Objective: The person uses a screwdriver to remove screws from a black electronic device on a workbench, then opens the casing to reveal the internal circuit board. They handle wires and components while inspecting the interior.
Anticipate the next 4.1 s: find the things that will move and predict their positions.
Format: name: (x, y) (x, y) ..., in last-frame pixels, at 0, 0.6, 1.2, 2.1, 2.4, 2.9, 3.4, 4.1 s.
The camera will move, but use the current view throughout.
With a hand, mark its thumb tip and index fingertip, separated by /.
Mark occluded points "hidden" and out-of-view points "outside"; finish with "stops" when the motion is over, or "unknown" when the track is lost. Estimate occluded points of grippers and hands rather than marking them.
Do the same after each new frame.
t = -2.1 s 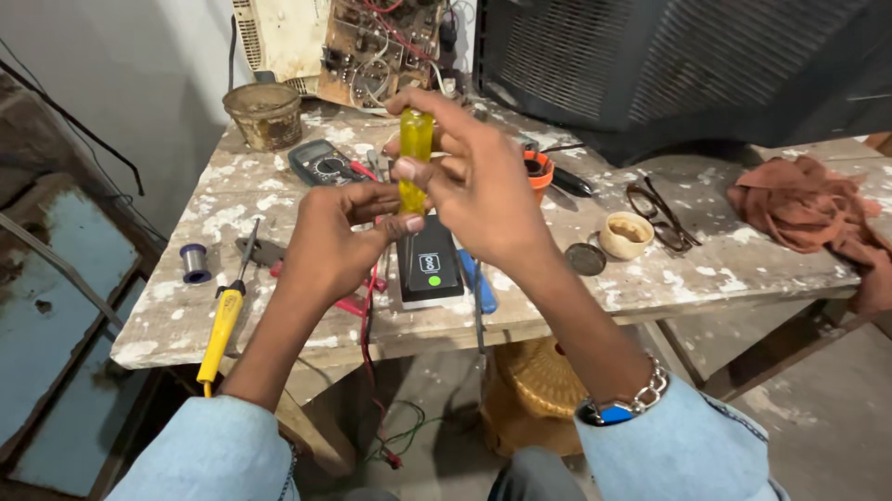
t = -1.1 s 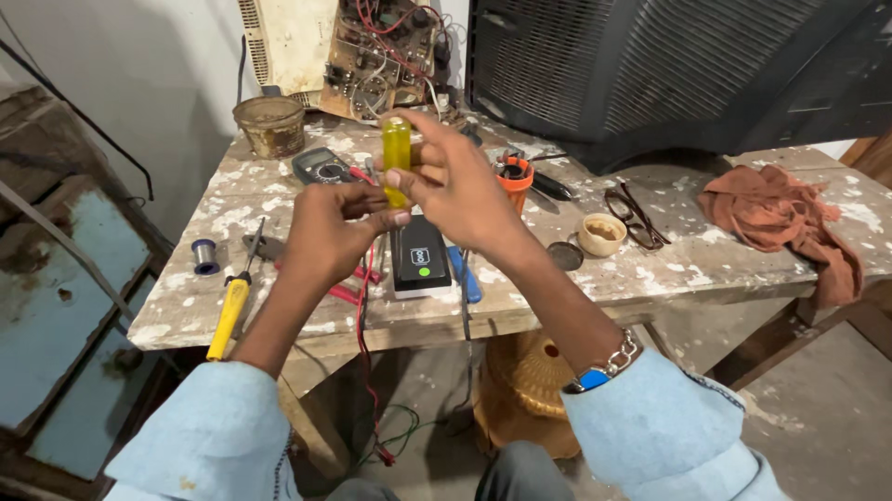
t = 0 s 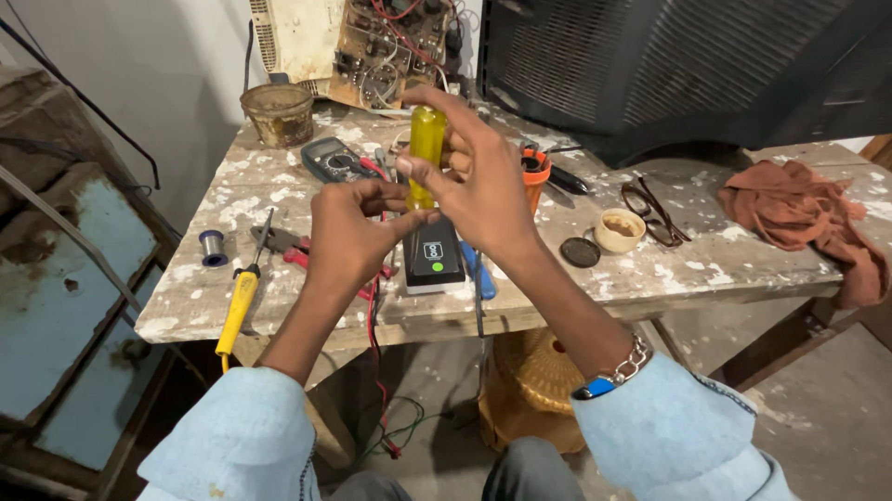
large yellow-handled screwdriver: (422, 181) (414, 183) (520, 252) (491, 301) (497, 305) (499, 304) (499, 302) (504, 289)
black and white electronic device: (432, 242) (434, 234) (429, 215) stops
left hand: (429, 220)/(410, 199) (419, 250)/(405, 226) (419, 293)/(408, 262) (461, 299)/(416, 269) (456, 292)/(415, 266) (461, 298)/(419, 270) (458, 294)/(419, 269) (464, 284)/(430, 260)
right hand: (398, 165)/(403, 95) (407, 156)/(389, 80) (449, 217)/(454, 195) (419, 281)/(450, 241) (423, 281)/(457, 239) (427, 277)/(464, 242) (429, 278)/(463, 237) (440, 241)/(464, 249)

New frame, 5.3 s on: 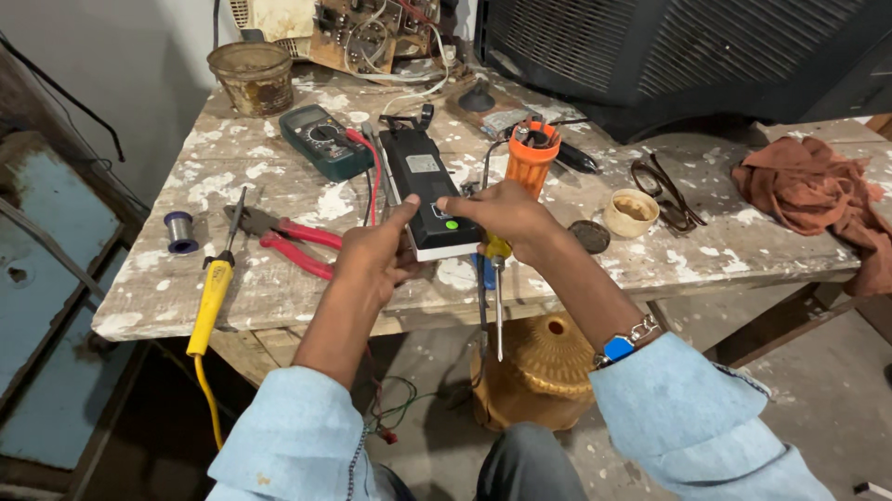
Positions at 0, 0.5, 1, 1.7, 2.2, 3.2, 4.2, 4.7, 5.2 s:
large yellow-handled screwdriver: (498, 262) (489, 213) (506, 132) (502, 141) (504, 146) (519, 153) (526, 157) (534, 192) (501, 213)
black and white electronic device: (426, 185) (428, 188) (432, 185) (432, 185) (431, 185) (441, 185) (407, 148) (382, 108) (428, 32)
left hand: (414, 201)/(414, 222) (428, 209)/(419, 226) (430, 207)/(416, 227) (432, 207)/(419, 229) (432, 207)/(423, 226) (447, 198)/(433, 221) (418, 171)/(413, 161) (385, 125)/(386, 147) (433, 71)/(378, 99)
right hand: (441, 205)/(458, 222) (476, 158)/(467, 116) (519, 62)/outside (509, 81)/(551, 23) (511, 89)/(549, 29) (500, 143)/(583, 58) (508, 156)/(605, 85) (549, 181)/(614, 156) (525, 208)/(560, 213)

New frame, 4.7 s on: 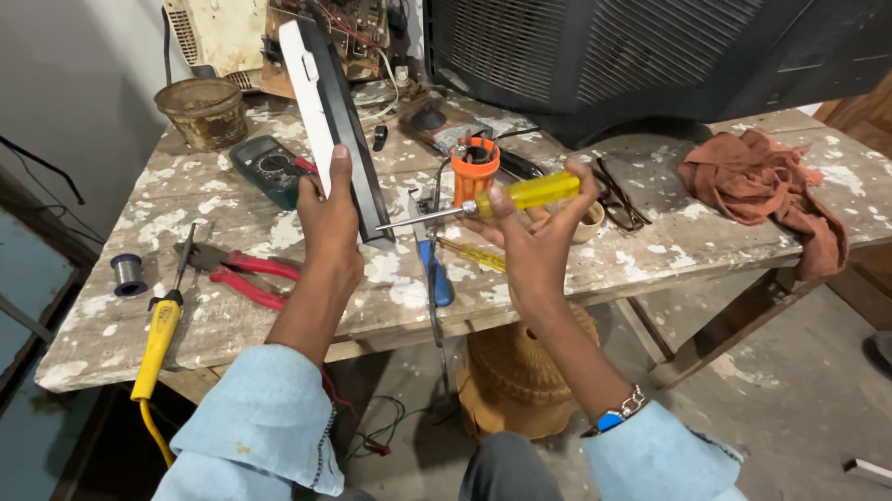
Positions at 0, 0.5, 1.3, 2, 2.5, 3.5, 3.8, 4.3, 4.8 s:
large yellow-handled screwdriver: (488, 203) (462, 226) (442, 217) (442, 220) (445, 221) (458, 207) (450, 209) (441, 213) (431, 214)
black and white electronic device: (334, 132) (367, 57) outside outside outside outside (370, 19) (363, 32) (348, 36)
left hand: (339, 149)/(343, 169) (376, 95)/(326, 125) (414, 67)/(350, 75) (398, 62)/(342, 80) (394, 56)/(336, 80) (382, 48)/(328, 79) (364, 64)/(316, 99) (357, 75)/(310, 108) (342, 69)/(294, 103)
right hand: (499, 192)/(561, 162) (483, 219)/(521, 221) (464, 215)/(485, 221) (464, 219)/(486, 226) (469, 218)/(491, 228) (478, 211)/(512, 211) (468, 215)/(504, 214) (478, 214)/(495, 212) (464, 222)/(460, 213)

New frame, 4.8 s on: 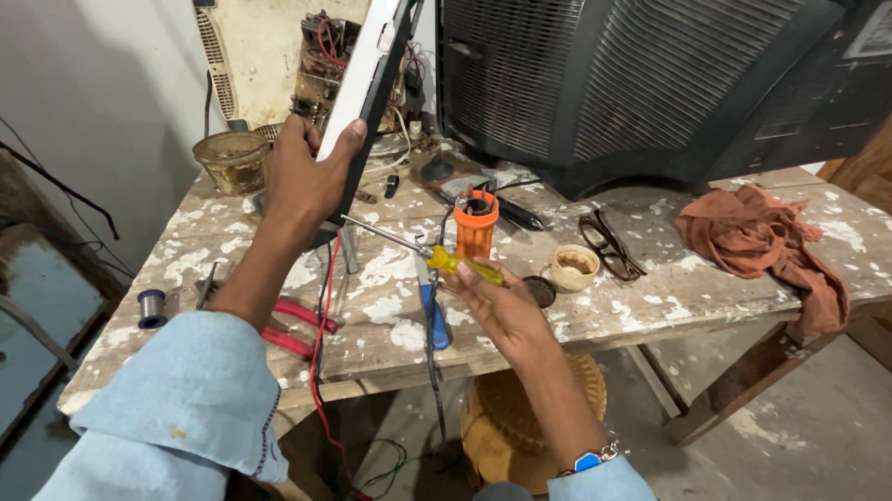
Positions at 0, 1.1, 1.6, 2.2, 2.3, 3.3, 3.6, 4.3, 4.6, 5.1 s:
large yellow-handled screwdriver: (436, 257) (441, 262) (441, 262) (441, 263) (442, 261) (460, 257) (458, 264) (459, 249) (437, 273) (437, 275)
black and white electronic device: (365, 97) (367, 111) (372, 119) (362, 123) (363, 124) (360, 135) (361, 143) (368, 177) (383, 210) (394, 249)
left hand: (359, 125)/(314, 154) (359, 137)/(321, 163) (363, 145)/(323, 174) (355, 147)/(317, 178) (354, 151)/(318, 182) (355, 158)/(323, 190) (358, 162)/(326, 196) (354, 180)/(354, 202) (376, 205)/(391, 218) (381, 242)/(401, 252)
right hand: (468, 266)/(464, 256) (454, 284)/(466, 264) (457, 275)/(460, 260) (449, 273)/(459, 254) (448, 271)/(461, 254) (468, 275)/(482, 255) (467, 282)/(479, 261) (418, 285)/(451, 254) (393, 311)/(428, 251) (400, 325)/(432, 258)

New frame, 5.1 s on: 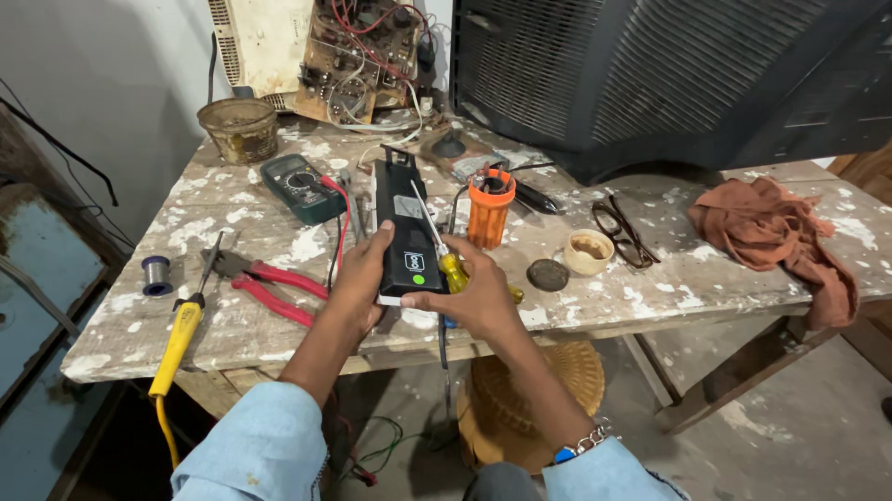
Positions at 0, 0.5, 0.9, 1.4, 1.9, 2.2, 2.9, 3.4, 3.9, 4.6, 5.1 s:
large yellow-handled screwdriver: (445, 256) (434, 262) (430, 262) (447, 261) (366, 239) (335, 254) (335, 255) (337, 254) (335, 255) (371, 232) (454, 203)
tiny metal screw: hidden hidden hidden hidden hidden hidden hidden hidden hidden (425, 204) (538, 197)
left hand: (388, 221)/(408, 232) (391, 224)/(378, 259) (399, 259)/(379, 272) (348, 276)/(348, 266) (362, 244)/(376, 259) (336, 247)/(348, 260) (338, 262)/(328, 251) (342, 258)/(329, 251) (341, 261)/(327, 254) (374, 238)/(364, 229) (458, 216)/(454, 209)
right hand: (406, 304)/(440, 239) (398, 310)/(431, 250) (400, 307)/(428, 248) (412, 288)/(446, 237) (365, 262)/(370, 220) (364, 255)/(367, 243) (391, 260)/(396, 250) (401, 257)/(394, 248) (386, 277)/(389, 257) (422, 206)/(421, 202) (540, 199)/(538, 197)

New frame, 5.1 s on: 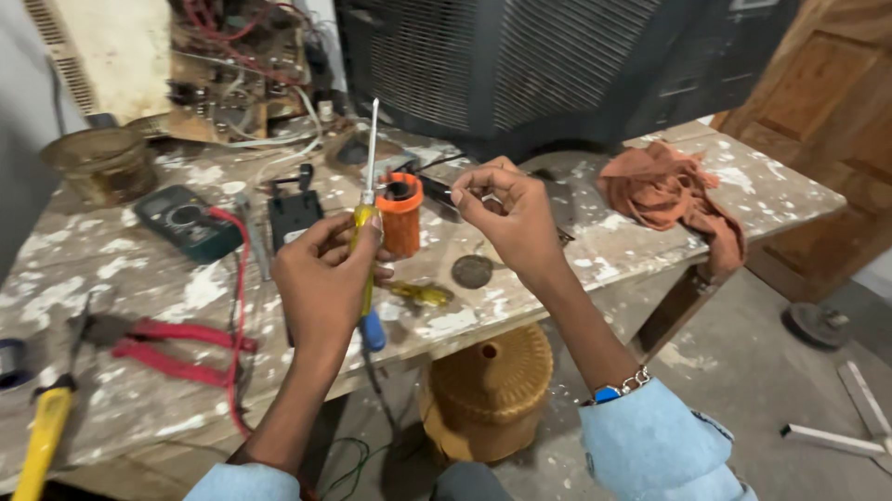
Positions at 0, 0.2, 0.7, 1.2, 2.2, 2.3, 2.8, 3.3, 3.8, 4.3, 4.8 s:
large yellow-handled screwdriver: (367, 212) (407, 203) (428, 235) (435, 244) (456, 242) (451, 237) (376, 237) (263, 263) (493, 185) (464, 235) (445, 250)
tiny metal screw: (452, 192) (477, 200) (497, 234) (500, 237) hidden hidden hidden hidden hidden hidden hidden
left hand: (372, 224)/(368, 217) (414, 216)/(407, 205) (435, 247)/(418, 231) (439, 256)/(424, 241) (458, 262)/(440, 236) (456, 258)/(437, 230) (382, 252)/(375, 234) (267, 270)/(284, 266) (372, 326)/(294, 255) (373, 317)/(318, 266) (375, 326)/(313, 261)
right hand: (454, 194)/(452, 191) (480, 205)/(478, 204) (500, 242)/(503, 233) (506, 240)/(512, 229) (478, 241)/(475, 209) (469, 238)/(466, 206) (383, 236)/(374, 197) (287, 301)/(254, 224) (477, 220)/(490, 168) (458, 255)/(460, 224) (445, 263)/(446, 238)

